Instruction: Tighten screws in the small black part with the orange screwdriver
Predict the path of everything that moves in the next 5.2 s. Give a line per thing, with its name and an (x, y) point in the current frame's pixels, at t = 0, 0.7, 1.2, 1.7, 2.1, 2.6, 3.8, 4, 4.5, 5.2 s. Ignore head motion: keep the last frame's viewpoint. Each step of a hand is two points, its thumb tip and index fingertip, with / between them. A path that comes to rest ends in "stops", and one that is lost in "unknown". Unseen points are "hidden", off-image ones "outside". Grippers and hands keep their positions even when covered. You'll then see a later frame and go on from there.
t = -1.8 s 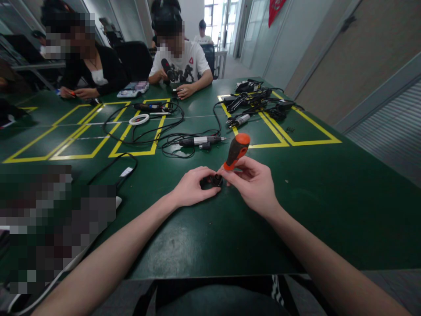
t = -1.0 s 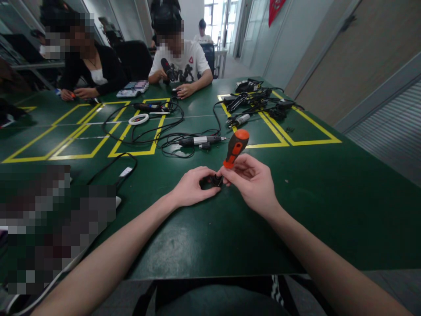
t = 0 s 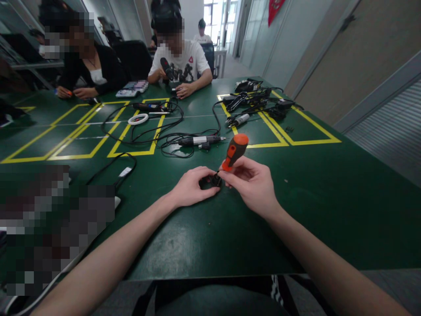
orange and black screwdriver: (232, 158) (230, 155) (229, 151) (226, 154) (225, 150) (229, 156) (229, 151) (231, 158) (229, 155) (228, 151)
left hand: (217, 189)/(215, 185) (217, 189)/(216, 185) (218, 189)/(215, 185) (217, 189)/(216, 184) (219, 188)/(214, 188) (218, 188)/(213, 187) (219, 191)/(207, 184) (220, 191)/(208, 184) (220, 191)/(209, 183) (220, 191)/(213, 184)
right hand: (214, 173)/(222, 173) (214, 173)/(223, 167) (215, 171)/(220, 163) (214, 173)/(219, 171) (218, 169)/(221, 162) (213, 175)/(222, 169) (216, 171)/(220, 168) (213, 174)/(220, 172) (213, 175)/(221, 165) (216, 170)/(220, 167)

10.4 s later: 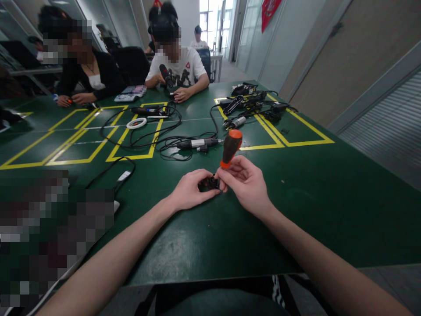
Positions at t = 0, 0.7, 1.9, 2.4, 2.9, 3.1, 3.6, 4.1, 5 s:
orange and black screwdriver: (228, 154) (231, 153) (236, 155) (234, 155) (237, 156) (234, 158) (235, 159) (234, 158) (234, 152)
right hand: (213, 174)/(222, 168) (216, 170)/(223, 166) (224, 166)/(216, 161) (228, 165)/(227, 152) (228, 165)/(229, 163) (231, 164)/(224, 165) (232, 166)/(226, 165) (229, 166)/(227, 162) (231, 161)/(226, 161)

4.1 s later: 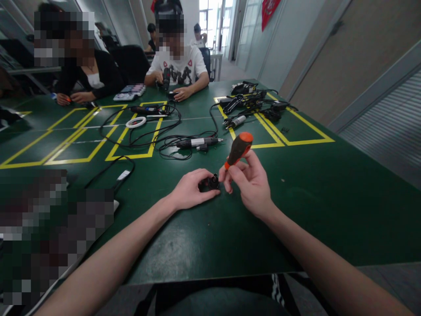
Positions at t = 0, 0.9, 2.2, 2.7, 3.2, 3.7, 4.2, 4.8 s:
orange and black screwdriver: (234, 156) (234, 150) (235, 154) (244, 156) (244, 159) (239, 156) (236, 155) (232, 153)
left hand: (218, 192)/(212, 186) (219, 193)/(213, 187) (214, 195)/(220, 195) (215, 197)/(218, 193) (215, 199)/(219, 191) (213, 200)/(219, 190) (206, 188)/(217, 184) (224, 170)/(215, 178)

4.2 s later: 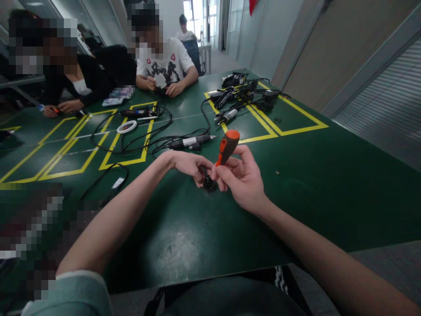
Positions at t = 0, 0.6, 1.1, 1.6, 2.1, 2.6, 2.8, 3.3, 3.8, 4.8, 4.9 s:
orange and black screwdriver: (224, 154) (220, 153) (218, 150) (216, 153) (217, 159) (221, 151) (225, 150) (228, 157) stops
left hand: (201, 188)/(212, 183) (217, 169)/(209, 177) (215, 172)/(213, 175) (201, 187)/(208, 180) (213, 192)/(211, 185) (213, 193)/(211, 184) stops
right hand: (216, 166)/(221, 158) (219, 163)/(213, 160) (214, 165)/(211, 163) (208, 169)/(211, 170) (209, 178)/(213, 168) (213, 171)/(210, 162) (215, 171)/(213, 160) (215, 177)/(217, 161) (221, 172)/(206, 165) (221, 169)/(210, 165) (219, 170)/(210, 163)

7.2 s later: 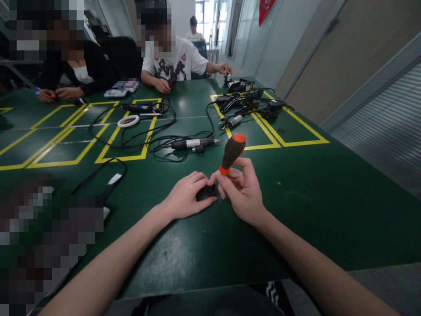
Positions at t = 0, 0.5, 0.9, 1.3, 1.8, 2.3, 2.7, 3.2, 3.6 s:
right hand: (218, 176)/(223, 167) (216, 177)/(214, 163) (218, 179)/(210, 166) (216, 179)/(224, 162) (218, 177)/(211, 168) (216, 179)/(215, 168) (215, 180)/(222, 169) (215, 181)/(221, 166) (216, 180)/(215, 164)

